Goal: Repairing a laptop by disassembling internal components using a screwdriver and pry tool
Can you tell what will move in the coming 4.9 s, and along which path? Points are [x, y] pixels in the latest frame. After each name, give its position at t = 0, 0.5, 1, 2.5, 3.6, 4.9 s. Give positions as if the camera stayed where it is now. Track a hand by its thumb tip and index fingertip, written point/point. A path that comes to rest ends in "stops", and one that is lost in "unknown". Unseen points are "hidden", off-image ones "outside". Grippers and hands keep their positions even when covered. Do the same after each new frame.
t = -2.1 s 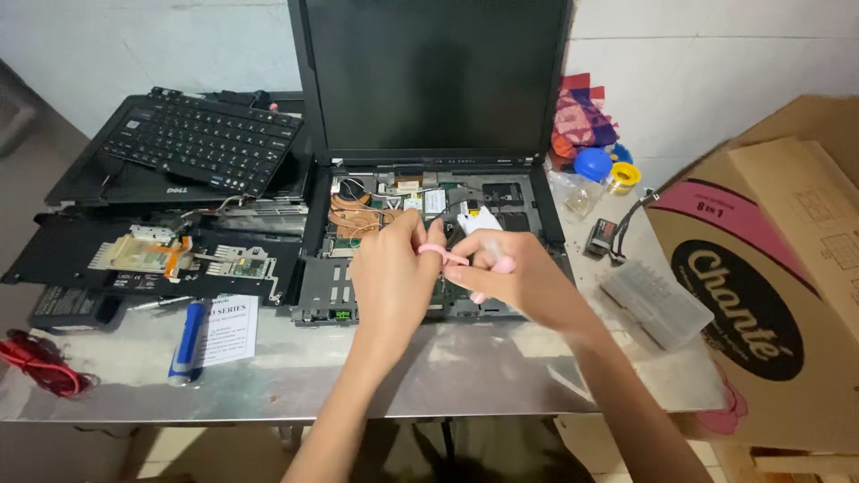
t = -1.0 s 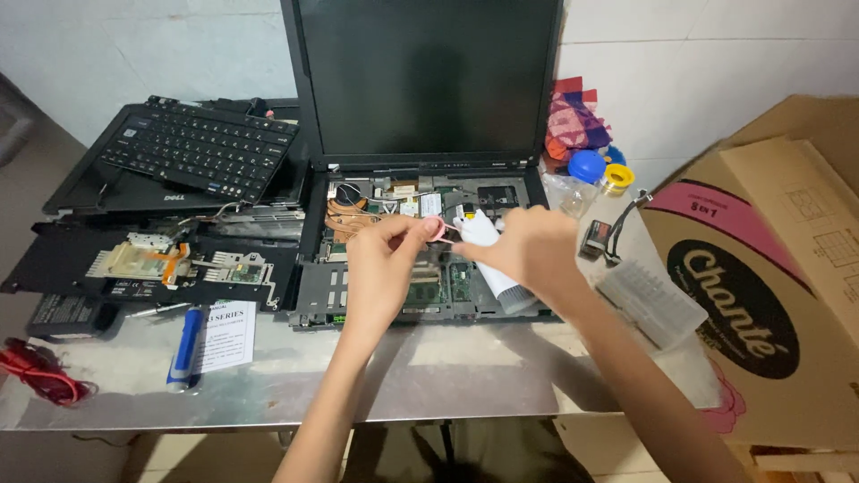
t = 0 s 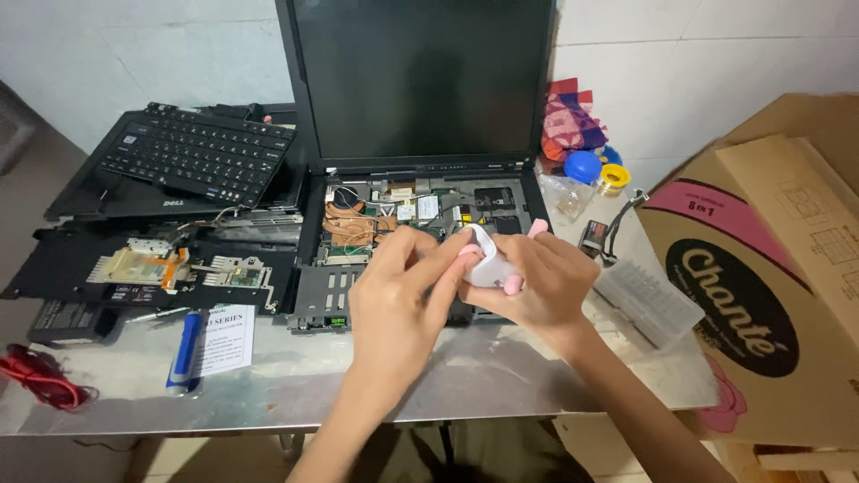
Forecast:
pink cleaning pen: [523, 262] [517, 265] [529, 229] [438, 185] [436, 210] [441, 181]
pink ring keycap puller: [471, 252] [477, 230] [455, 220] hidden hidden hidden
small clear spray bottle: hidden hidden [559, 205] [493, 205] [481, 230] [527, 206]
left hand: [476, 259]/[471, 237] [491, 267]/[473, 195] [464, 235]/[454, 215] [417, 166]/[429, 162] [438, 181]/[443, 194] [400, 171]/[419, 165]
right hand: [466, 255]/[496, 246] [460, 260]/[512, 245] [558, 205]/[521, 174] [467, 195]/[451, 202] [453, 234]/[451, 230] [490, 186]/[483, 188]

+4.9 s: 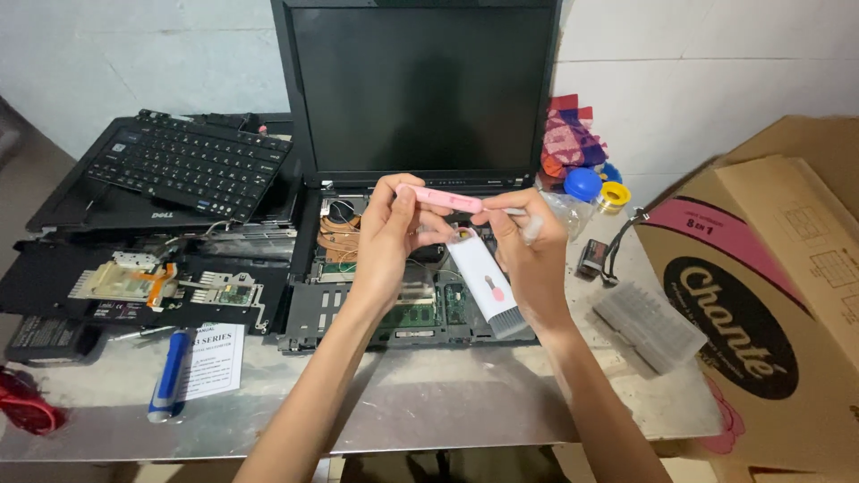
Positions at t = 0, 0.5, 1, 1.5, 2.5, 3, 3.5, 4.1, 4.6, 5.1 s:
pink cleaning pen: [443, 200] [463, 195] [459, 198] [457, 196] [484, 202] [485, 207] [493, 209] [495, 210] [496, 219] [499, 208]
small clear spray bottle: [532, 228] [554, 209] [547, 228] [551, 226] [545, 220] [546, 219] [543, 229] [548, 224] [542, 228] [556, 218]
left hand: [401, 188]/[421, 182] [425, 193]/[437, 183] [424, 196]/[435, 184] [421, 198]/[432, 183] [448, 209]/[452, 184] [452, 218]/[456, 199] [452, 214]/[454, 201] [463, 232]/[449, 220] [464, 250]/[454, 247] [449, 228]/[444, 223]
right hand: [493, 207]/[486, 208] [553, 185]/[513, 182] [554, 186]/[512, 181] [584, 176]/[508, 175] [518, 201]/[502, 189] [523, 198]/[499, 194] [515, 213]/[496, 211] [521, 205]/[500, 195] [513, 210]/[490, 204] [527, 195]/[514, 189]

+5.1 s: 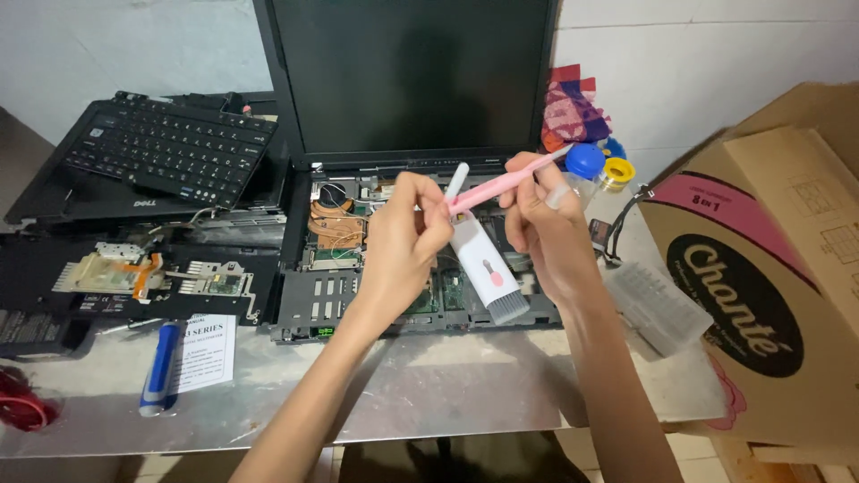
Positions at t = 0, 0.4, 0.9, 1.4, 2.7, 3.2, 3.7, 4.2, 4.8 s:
pink cleaning pen: [497, 186] [495, 189] [485, 181] [465, 175] [272, 308] [270, 309] [264, 312] [261, 309] [462, 314]
small clear spray bottle: [557, 196] [542, 203] [555, 198] [537, 199] [537, 239] [555, 237] [557, 236] [558, 237] [521, 200]
left hand: [444, 209]/[438, 204] [449, 192]/[455, 187] [411, 171]/[429, 173] [433, 183]/[420, 147] [274, 306]/[272, 304] [284, 303]/[281, 304] [272, 304]/[277, 309] [224, 292]/[250, 309] [489, 323]/[487, 309]
right hand: [526, 172]/[512, 165] [511, 181]/[493, 178] [529, 169]/[515, 164] [515, 177]/[501, 169] [536, 178]/[527, 183] [542, 187]/[549, 199] [546, 188]/[553, 200] [552, 186]/[543, 211] [551, 174]/[519, 179]

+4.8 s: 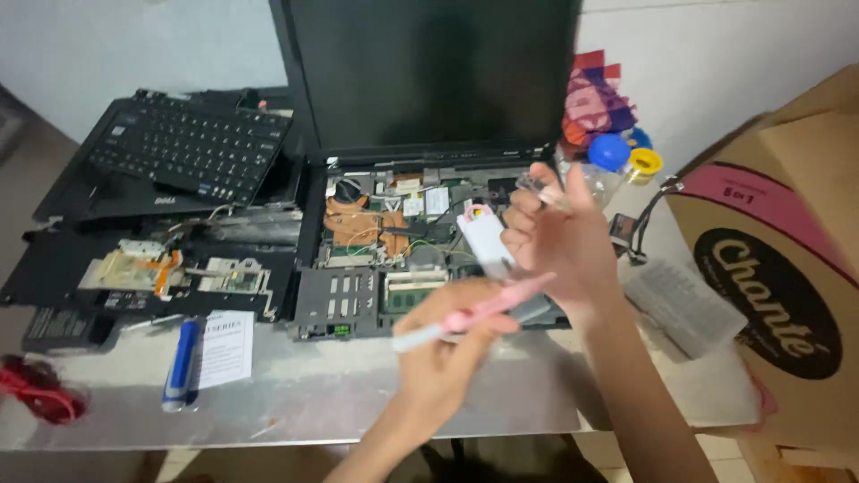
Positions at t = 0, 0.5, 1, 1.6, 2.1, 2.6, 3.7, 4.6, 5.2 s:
pink cleaning pen: [481, 311] [518, 324] [462, 265] [457, 230] [441, 226] [445, 224] [489, 211] [485, 212] [426, 217]
small clear spray bottle: [542, 192] [556, 194] [530, 189] [566, 222] [567, 241] [502, 264] [547, 244] [555, 230] [520, 216]
left hand: [509, 321]/[507, 306] [548, 340]/[532, 326] [447, 259]/[456, 257] [434, 229]/[448, 225] [415, 217]/[428, 218] [458, 214]/[458, 216] [473, 224]/[462, 177] [472, 228]/[472, 202] [390, 215]/[414, 216]
right hand: [575, 164]/[540, 170] [583, 167]/[562, 171] [583, 162]/[520, 159] [548, 204]/[516, 213] [501, 210]/[501, 205] [468, 250]/[465, 229] [491, 206]/[498, 215] [513, 196]/[498, 206] [579, 167]/[514, 201]

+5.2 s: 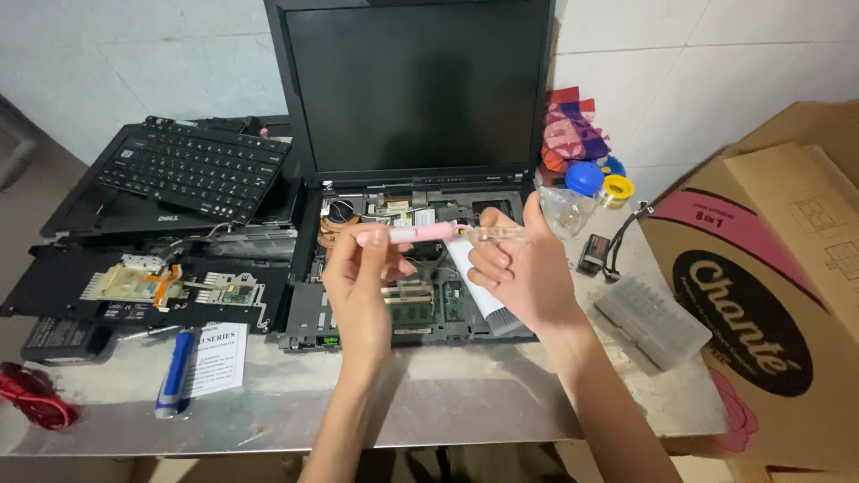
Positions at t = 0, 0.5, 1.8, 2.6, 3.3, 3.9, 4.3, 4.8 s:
white cleaning brush case: [481, 284] [481, 284] [453, 249] [453, 247] [464, 261] [446, 265] [458, 261] [450, 262]
pink cleaning pen: [408, 233] [405, 236] [393, 267] [415, 246] hidden hidden hidden hidden
pink ring keycap puller: hidden hidden [451, 253] [443, 256] [437, 258] [433, 257] stops
small clear spray bottle: [494, 233] [515, 250] [502, 246] [460, 242] [422, 238] [426, 245] [429, 248] [386, 240]
left hand: [374, 231]/[397, 233] [372, 230]/[395, 235] [380, 267]/[385, 259] [477, 265]/[462, 231] [403, 239]/[406, 235] [410, 248]/[409, 232] [424, 245]/[424, 224] [377, 241]/[380, 224]
right hand: [547, 190]/[488, 220] [543, 178]/[502, 242] [458, 262]/[451, 221] [455, 269]/[446, 225] [483, 273]/[476, 238] [454, 247]/[436, 232] [438, 258]/[440, 222] [459, 286]/[452, 240]

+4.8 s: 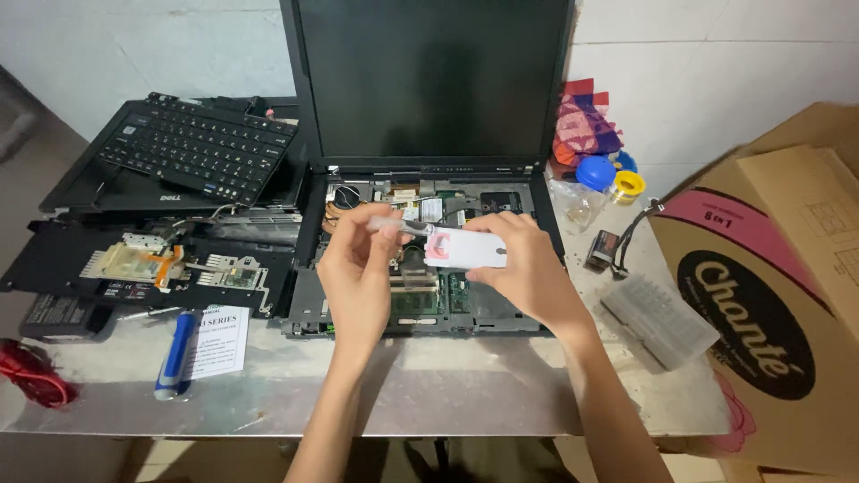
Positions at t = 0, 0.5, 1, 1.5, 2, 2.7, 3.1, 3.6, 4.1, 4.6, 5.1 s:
white cleaning brush case: [467, 250] [468, 246] [490, 226] [495, 225] [490, 225] [475, 244] [477, 241] [459, 261] [478, 221] [577, 158] [538, 157]
pink ring keycap puller: [439, 246] [438, 242] [465, 191] [471, 192] [464, 203] [439, 233] [439, 230] [423, 214] [465, 169] [601, 133] [546, 129]
clear plastic cap: hidden hidden hidden [420, 279] [424, 281] [431, 228] [435, 226] [420, 210] [465, 160] [606, 127] [552, 124]
left hand: [389, 228]/[393, 210] [423, 238]/[431, 208] [409, 255]/[420, 234] [417, 291]/[418, 270] [427, 304]/[428, 275] [445, 243]/[427, 211] [449, 243]/[430, 209] [440, 220]/[422, 190] [473, 178]/[451, 140] [374, 154]/[382, 142] [377, 165]/[394, 160]
right hand: [468, 277]/[463, 231] [460, 275]/[459, 227] [472, 242]/[489, 200] [471, 248]/[498, 199] [475, 257]/[496, 208] [461, 261]/[469, 223] [469, 263]/[475, 226] [457, 257]/[459, 216] [467, 236]/[472, 203] [556, 151]/[584, 148] [518, 158]/[538, 146]

